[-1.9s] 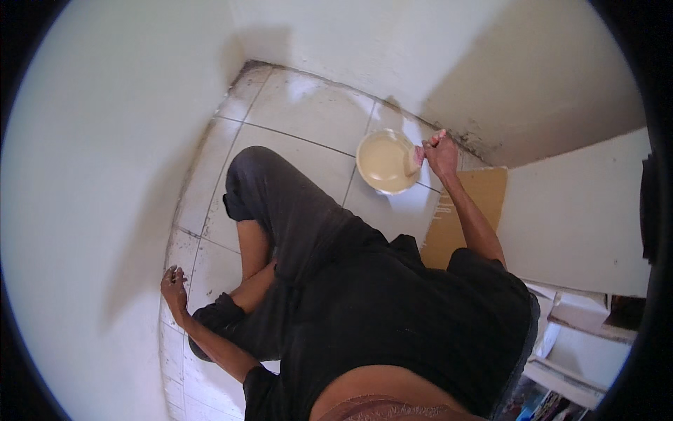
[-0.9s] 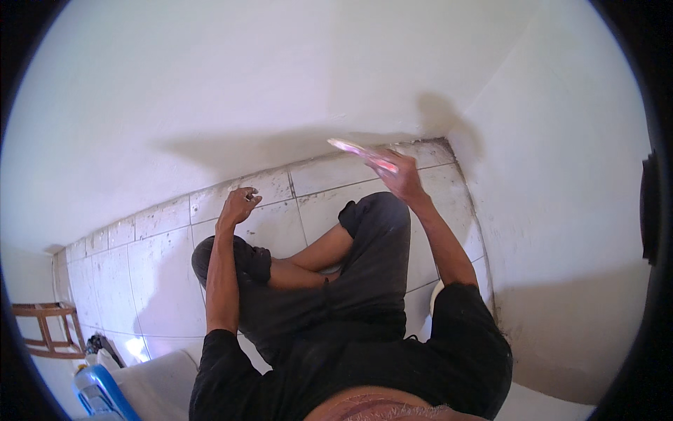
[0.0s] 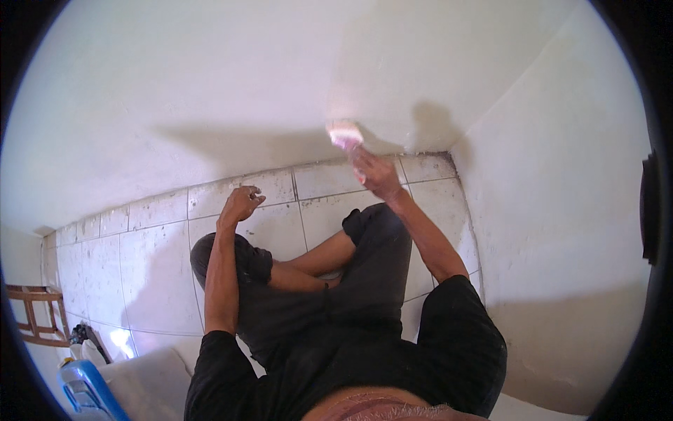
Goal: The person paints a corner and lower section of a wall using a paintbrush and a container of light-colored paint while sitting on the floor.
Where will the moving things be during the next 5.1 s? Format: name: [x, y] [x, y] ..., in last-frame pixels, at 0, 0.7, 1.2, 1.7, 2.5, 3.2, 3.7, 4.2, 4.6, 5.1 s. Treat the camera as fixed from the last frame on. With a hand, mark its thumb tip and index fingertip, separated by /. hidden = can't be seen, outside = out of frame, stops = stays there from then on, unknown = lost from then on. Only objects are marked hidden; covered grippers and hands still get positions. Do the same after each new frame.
pink paintbrush: [351, 144] [378, 60] [347, 74] [339, 116] [354, 64] [364, 29] [349, 149] outside [348, 136] [484, 275]
right hand: [358, 165]/[351, 153] [386, 94]/[378, 73] [363, 86]/[353, 74] [347, 142]/[339, 129] [362, 89]/[356, 70] [377, 54]/[367, 40] [356, 154]/[350, 142] [402, 8]/outside [355, 154]/[350, 141] [488, 272]/[490, 276]

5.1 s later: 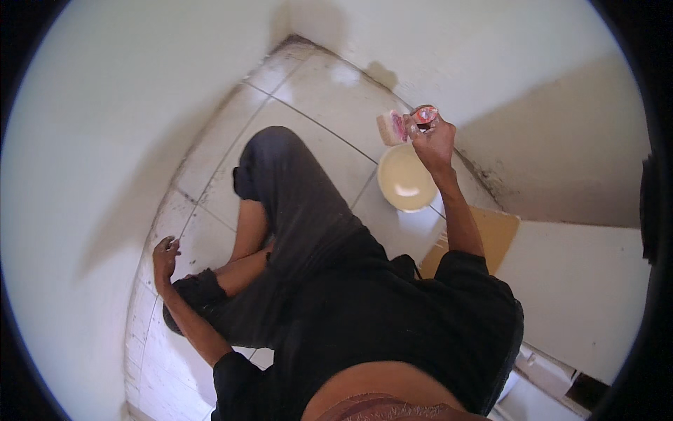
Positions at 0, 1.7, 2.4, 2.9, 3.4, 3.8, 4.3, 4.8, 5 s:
pink paintbrush: [404, 124] [411, 180] [422, 179] [431, 181] [390, 133] [152, 172] [32, 121] [149, 168] [89, 156]
left hand: [176, 243]/[174, 239] [176, 236]/[170, 233] [173, 239]/[167, 235] [167, 238]/[162, 233] [171, 236]/[166, 231] [176, 235]/[170, 234] stops
right hand: [405, 118]/[412, 119] [421, 174]/[424, 176] [424, 169]/[434, 174] [441, 172]/[448, 178] [401, 136]/[399, 131] [170, 168]/[150, 170] [65, 113]/[38, 133] [162, 171]/[150, 173] [101, 142]/[81, 159]

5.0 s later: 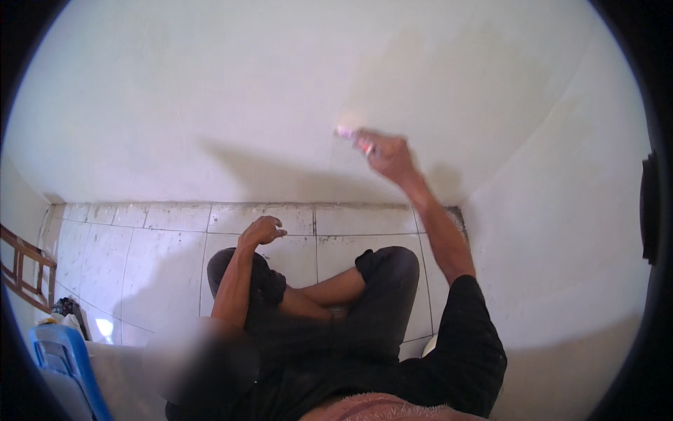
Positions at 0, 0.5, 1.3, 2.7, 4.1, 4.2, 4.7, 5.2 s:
pink paintbrush: [354, 137] [351, 163] [368, 104] [337, 167] [351, 78] [342, 117] [393, 142] [403, 129]
right hand: [366, 143]/[352, 131] [353, 190]/[347, 176] [372, 130]/[363, 113] [340, 169]/[335, 167] [342, 92]/[341, 86] [335, 144]/[331, 132] [398, 147]/[393, 143] [397, 159]/[397, 141]

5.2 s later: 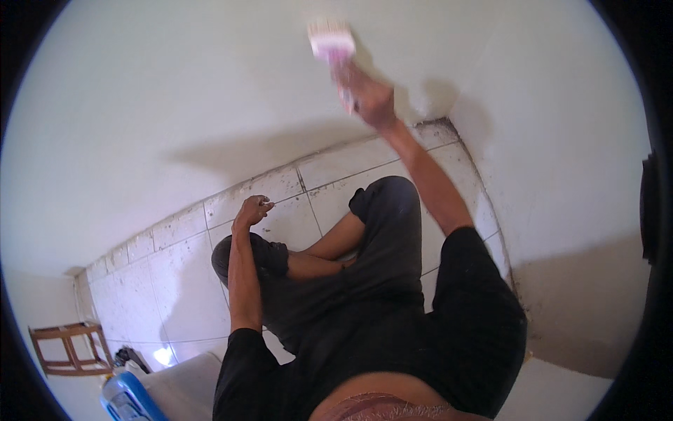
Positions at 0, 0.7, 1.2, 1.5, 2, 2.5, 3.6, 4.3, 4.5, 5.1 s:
pink paintbrush: [338, 60] outside [302, 154] [246, 67] [418, 83] [498, 261] [492, 280] [486, 275] [490, 287] [497, 277]
left hand: [273, 204]/[267, 201] [277, 201]/[270, 196] [277, 204]/[270, 200] [274, 206]/[268, 204] [268, 203]/[264, 201] [260, 206]/[257, 204] [275, 206]/[269, 204] [280, 203]/[272, 200] [272, 205]/[266, 199] [254, 214]/[251, 210]
right hand: [345, 91]/[335, 74] outside [303, 163]/[298, 155] [251, 64]/[250, 64] [425, 95]/[428, 81] [503, 251]/[507, 256] [499, 276]/[503, 281] [497, 264]/[501, 270] [498, 282]/[510, 280] [501, 272]/[504, 279]

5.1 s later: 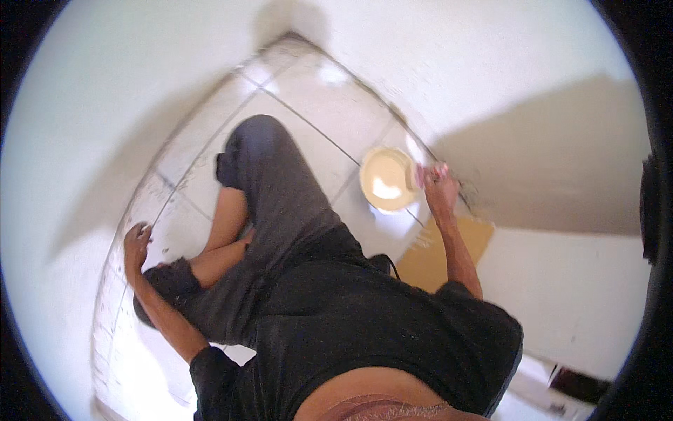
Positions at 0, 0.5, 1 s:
pink paintbrush: [424, 175] [390, 111] [132, 135]
left hand: [150, 228]/[147, 224] [153, 201]/[148, 202] [158, 204]/[153, 204]
right hand: [426, 168]/[433, 174] [411, 109]/[409, 108] [143, 134]/[132, 128]

